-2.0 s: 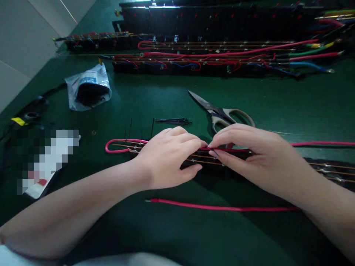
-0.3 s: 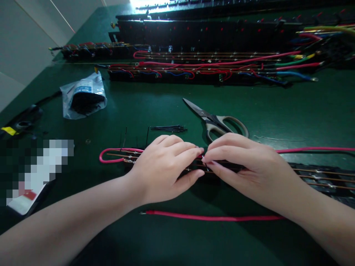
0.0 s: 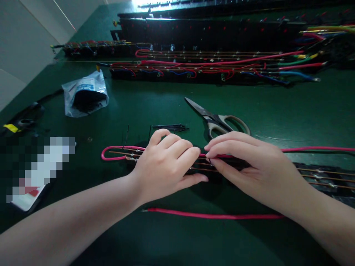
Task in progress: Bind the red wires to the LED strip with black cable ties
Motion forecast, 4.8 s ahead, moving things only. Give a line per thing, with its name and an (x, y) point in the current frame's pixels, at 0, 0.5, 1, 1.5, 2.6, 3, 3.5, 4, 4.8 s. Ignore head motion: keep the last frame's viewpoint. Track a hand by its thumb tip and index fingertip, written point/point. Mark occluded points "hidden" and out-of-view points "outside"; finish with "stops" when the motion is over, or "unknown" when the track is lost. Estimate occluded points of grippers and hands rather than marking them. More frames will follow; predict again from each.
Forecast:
looped red wire: (226, 156) (217, 154) (221, 154) (221, 153) (216, 153) (220, 153) (221, 156) stops
left hand: (206, 174)/(195, 156) (203, 169)/(192, 154) (203, 172)/(193, 153) (205, 167)/(196, 154) (196, 157)/(197, 160) stops
right hand: (214, 156)/(207, 162) (209, 154)/(205, 156) (206, 152)/(198, 155) (206, 154)/(199, 157) (208, 154)/(199, 158) (206, 155)/(198, 159) (207, 156)/(198, 160) (205, 155)/(199, 162) (206, 154)/(199, 159)

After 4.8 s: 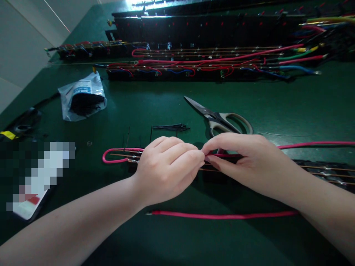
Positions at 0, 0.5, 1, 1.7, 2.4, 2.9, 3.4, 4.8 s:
looped red wire: (227, 155) (228, 154) (228, 155) (220, 156) (219, 155) (219, 155) (219, 155) (224, 155)
black cable tie: (204, 155) (205, 150) (211, 144) (210, 147) (209, 147) (209, 146) (208, 149) (208, 145)
left hand: (202, 160)/(201, 161) (211, 174)/(202, 157) (206, 173)/(204, 154) (206, 170)/(205, 153) (205, 171)/(203, 153) (205, 170)/(203, 153) stops
right hand: (209, 154)/(203, 159) (208, 150)/(204, 154) (207, 148)/(206, 155) (206, 147)/(210, 150) (206, 147)/(210, 152) (206, 148)/(208, 149) (203, 151)/(204, 153) (213, 140)/(211, 147)

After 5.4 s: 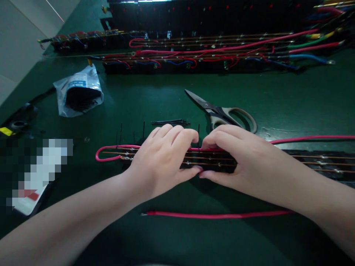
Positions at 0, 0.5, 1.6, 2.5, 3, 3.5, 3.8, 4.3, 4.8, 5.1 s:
black LED strip with copper rails: (231, 161) (232, 162) (230, 172) (223, 171) (222, 171) (222, 170) (223, 170) (227, 167) (235, 166) (235, 170)
looped red wire: (222, 150) (224, 151) (219, 159) (209, 160) (210, 160) (211, 161) (212, 160) (219, 154) (239, 152) (238, 152)
black cable tie: (199, 137) (201, 144) (192, 151) (191, 150) (190, 149) (189, 149) (191, 148) (197, 142) (194, 138) (194, 138)
left hand: (194, 160)/(195, 143) (198, 164)/(203, 145) (190, 150)/(193, 155) (193, 151)/(193, 155) (188, 149)/(190, 155) (188, 147)/(190, 153) (189, 148)/(191, 152) (199, 159)/(198, 152) (198, 161)/(203, 145) (201, 169)/(208, 154)
right hand: (204, 169)/(204, 153) (203, 170)/(202, 150) (200, 181)/(194, 164) (199, 179)/(192, 162) (199, 180)/(192, 162) (199, 182)/(191, 162) (199, 182)/(192, 162) (204, 168)/(199, 155) (219, 144)/(212, 132) (229, 122)/(231, 116)

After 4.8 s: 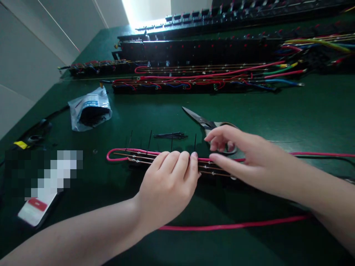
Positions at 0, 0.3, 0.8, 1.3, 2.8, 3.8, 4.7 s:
grey-handled scissors: (211, 127) (212, 128) (223, 130) (226, 127) (219, 160) (218, 159) (230, 129)
black LED strip with copper rails: (225, 172) (225, 176) (224, 175) (219, 175) (213, 174) (211, 174) (227, 174)
looped red wire: (227, 160) (226, 161) (225, 160) (217, 160) (213, 160) (211, 160) (226, 160)
black cable tie: (195, 145) (195, 145) (195, 145) (195, 145) (195, 145) (195, 145) (199, 151)
left hand: (195, 169)/(198, 155) (197, 176)/(203, 163) (197, 180)/(203, 166) (195, 175)/(197, 169) (196, 188)/(199, 169) (196, 185)/(201, 167) (206, 190)/(215, 172)
right hand: (211, 154)/(205, 144) (220, 135)/(222, 130) (228, 134)/(229, 128) (210, 146)/(225, 130) (216, 184)/(229, 166) (213, 179)/(230, 167) (212, 140)/(235, 135)

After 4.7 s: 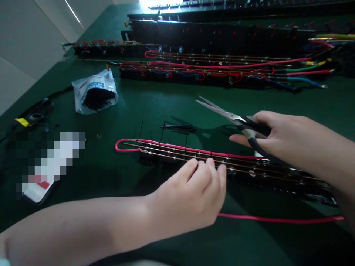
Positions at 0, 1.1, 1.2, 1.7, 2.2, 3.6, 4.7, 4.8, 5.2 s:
grey-handled scissors: (245, 126) (241, 141) (244, 140) (244, 143) (251, 150) (249, 156) (249, 157) (249, 157) (249, 152)
black LED strip with copper rails: (240, 171) (257, 174) (258, 174) (258, 174) (257, 173) (255, 174) stops
looped red wire: (240, 157) (255, 160) (255, 160) (255, 160) (255, 159) (252, 160) stops
left hand: (214, 185)/(226, 168) (212, 183)/(227, 168) (213, 182)/(228, 168) stops
right hand: (224, 135)/(248, 132) (227, 153)/(246, 149) (228, 154)/(247, 150) (232, 159)/(250, 155) (241, 169)/(258, 156) (240, 176)/(264, 166) (238, 175)/(265, 168) (237, 172)/(265, 168) (239, 168)/(268, 162)

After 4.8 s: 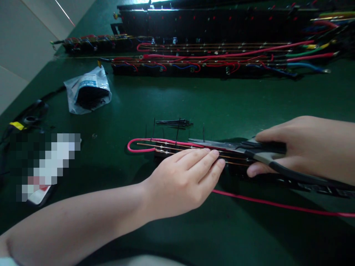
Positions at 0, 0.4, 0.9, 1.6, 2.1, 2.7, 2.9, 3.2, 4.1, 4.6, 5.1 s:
grey-handled scissors: (247, 149) (247, 144) (253, 138) (246, 149) (237, 157) (232, 156) (232, 156) (231, 156) (232, 155) hidden hidden
black LED strip with copper rails: (252, 167) (251, 166) (254, 165) (267, 178) (266, 178) (263, 177) (262, 178) (261, 177) (260, 178) (266, 178) (277, 182)
looped red wire: (250, 153) (248, 152) (252, 153) (258, 162) (259, 163) (257, 160) (257, 160) (256, 160) (255, 162) (259, 163) (267, 165)
left hand: (210, 174)/(223, 163) (210, 174)/(222, 163) (205, 168)/(211, 159) (219, 198)/(226, 182) (218, 192)/(219, 184) (218, 190)/(217, 184) (218, 190)/(218, 184) (218, 189)/(218, 183) (217, 190)/(219, 184) (222, 198)/(231, 191) (219, 195)/(233, 181)
right hand: (234, 165)/(264, 160) (237, 161)/(267, 154) (236, 158)/(257, 146) (239, 170)/(251, 159) (235, 182)/(246, 163) (230, 181)/(240, 162) unknown

